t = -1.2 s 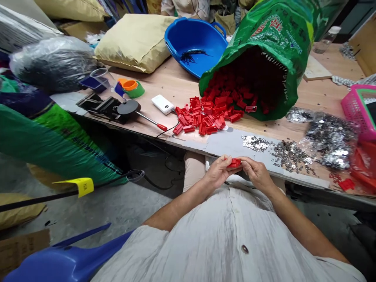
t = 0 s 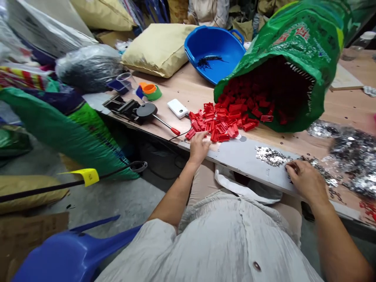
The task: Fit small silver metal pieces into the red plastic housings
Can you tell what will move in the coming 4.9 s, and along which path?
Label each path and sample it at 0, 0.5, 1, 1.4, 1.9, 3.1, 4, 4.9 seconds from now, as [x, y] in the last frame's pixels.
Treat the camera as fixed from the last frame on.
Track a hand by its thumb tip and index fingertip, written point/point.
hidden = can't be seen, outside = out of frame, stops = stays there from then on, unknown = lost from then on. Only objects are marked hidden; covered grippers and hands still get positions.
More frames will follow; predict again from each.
red plastic housing: hidden [213, 138] [221, 148] [249, 174] [253, 186] [248, 179] [251, 181] [252, 187]
small silver metal piece: hidden hidden [266, 169] [253, 170] [253, 179] hidden hidden hidden
left hand: [211, 142]/[210, 133] [214, 141]/[215, 135] [225, 153]/[224, 153] [253, 182]/[248, 179] [255, 195]/[258, 173] [257, 186]/[253, 175] [257, 185]/[255, 176] [261, 196]/[259, 185]
right hand: [288, 167]/[288, 166] [289, 170]/[289, 167] [270, 169]/[268, 167] [257, 172]/[256, 170] [259, 179]/[257, 178] [259, 182]/[255, 180] [258, 180]/[261, 180] [259, 186]/[262, 184]

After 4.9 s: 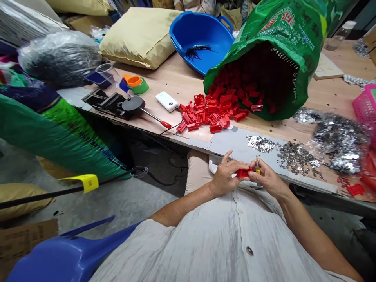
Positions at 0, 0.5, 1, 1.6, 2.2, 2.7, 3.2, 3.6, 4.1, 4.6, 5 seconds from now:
red plastic housing: [244, 172] [238, 167] [231, 157] [231, 155] [234, 157] [236, 156] [238, 157] [236, 154] stops
small yellow-handled screwdriver: [258, 167] [252, 164] hidden hidden [262, 153] [259, 159] [258, 159] [258, 159] [245, 157] stops
small silver metal piece: hidden hidden hidden hidden [251, 154] [245, 158] [242, 164] hidden hidden hidden hidden
left hand: [252, 180]/[250, 170] [246, 176]/[241, 165] [237, 163]/[234, 151] [236, 162]/[233, 145] [238, 161]/[234, 145] [240, 160]/[237, 145] [241, 162]/[241, 147] [241, 162]/[239, 148] [240, 159]/[244, 149] stops
right hand: [249, 171]/[252, 169] [246, 169]/[245, 166] [252, 146]/[250, 145] [251, 147]/[248, 146] [254, 154]/[250, 154] [250, 160]/[246, 159] [246, 165]/[242, 164] [252, 160]/[247, 150] [248, 159]/[244, 157] [247, 159]/[243, 158] [244, 159]/[241, 159]

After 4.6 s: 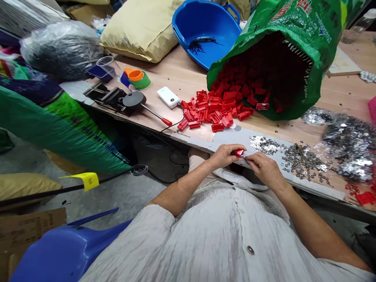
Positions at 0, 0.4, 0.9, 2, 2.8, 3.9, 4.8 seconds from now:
left hand: [241, 160]/[247, 151] [241, 159]/[246, 152] [243, 160]/[244, 151] [240, 158]/[244, 143] [239, 158]/[242, 145] [238, 156]/[244, 143] [242, 162]/[247, 152]

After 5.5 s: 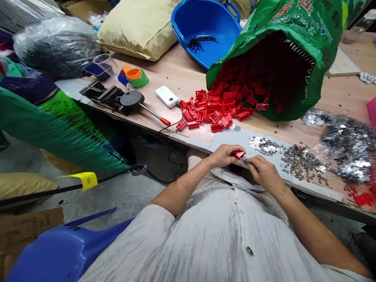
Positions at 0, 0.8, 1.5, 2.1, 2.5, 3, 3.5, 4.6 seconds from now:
red plastic housing: [239, 155] [238, 155] [241, 163] [242, 165] [243, 165] [242, 166] [236, 173] hidden
left hand: [240, 162]/[245, 155] [240, 162]/[245, 155] [240, 155]/[237, 161] [240, 159]/[237, 164] [241, 162]/[235, 165] [240, 164]/[233, 166] [238, 170]/[232, 170] [215, 133]/[215, 124]
right hand: [249, 164]/[244, 163] [250, 163]/[246, 162] [250, 170]/[244, 156] [255, 166]/[249, 159] [249, 168]/[248, 172] [247, 169]/[247, 173] [268, 163]/[267, 164] [288, 156]/[289, 155]

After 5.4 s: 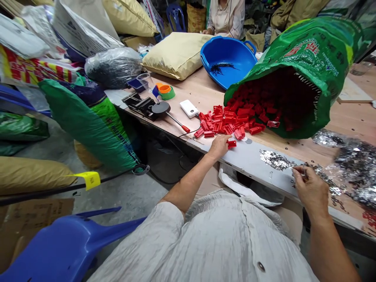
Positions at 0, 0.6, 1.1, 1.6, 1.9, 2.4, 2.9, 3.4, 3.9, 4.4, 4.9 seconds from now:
red plastic housing: [231, 144] [247, 157] [253, 164] [256, 171] [257, 172] [258, 176] [262, 181] [263, 181] [257, 174] stops
small yellow-handled screwdriver: hidden hidden [269, 172] [273, 177] [274, 178] [276, 176] [276, 180] [277, 183] hidden hidden hidden
small silver metal piece: hidden [273, 167] [264, 170] [261, 171] hidden hidden hidden hidden hidden hidden hidden
left hand: [227, 145]/[233, 139] [251, 158]/[251, 149] [260, 173]/[255, 161] [262, 180]/[263, 166] [262, 180]/[263, 167] [265, 185]/[267, 172] [266, 190]/[267, 179] [266, 193]/[264, 181] [260, 183]/[256, 173] stops
right hand: [294, 171]/[295, 169] [277, 170]/[276, 169] [269, 173]/[268, 172] [264, 174]/[261, 173] [266, 175]/[259, 173] [263, 175]/[267, 176] [265, 181]/[268, 180] [268, 188]/[266, 183] [280, 169]/[279, 169] [284, 172]/[283, 172] [289, 175]/[285, 175]

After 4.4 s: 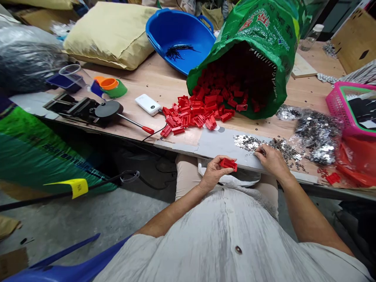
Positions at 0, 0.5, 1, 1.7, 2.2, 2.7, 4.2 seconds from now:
red plastic housing: [229, 164] [229, 165] [229, 163] [231, 165] [228, 162] [230, 160] [223, 152]
small yellow-handled screwdriver: hidden hidden hidden [248, 159] [247, 162] [249, 164] [238, 157]
left hand: [234, 170]/[230, 162] [235, 171]/[230, 162] [236, 169]/[232, 160] [241, 170]/[236, 161] [237, 167]/[233, 156] [235, 167]/[231, 149] [228, 159]/[231, 149]
right hand: [257, 153]/[256, 153] [261, 155]/[258, 155] [259, 156]/[260, 156] [237, 160]/[237, 157] [240, 160]/[237, 158] [241, 165]/[238, 163] [237, 160]/[233, 156]

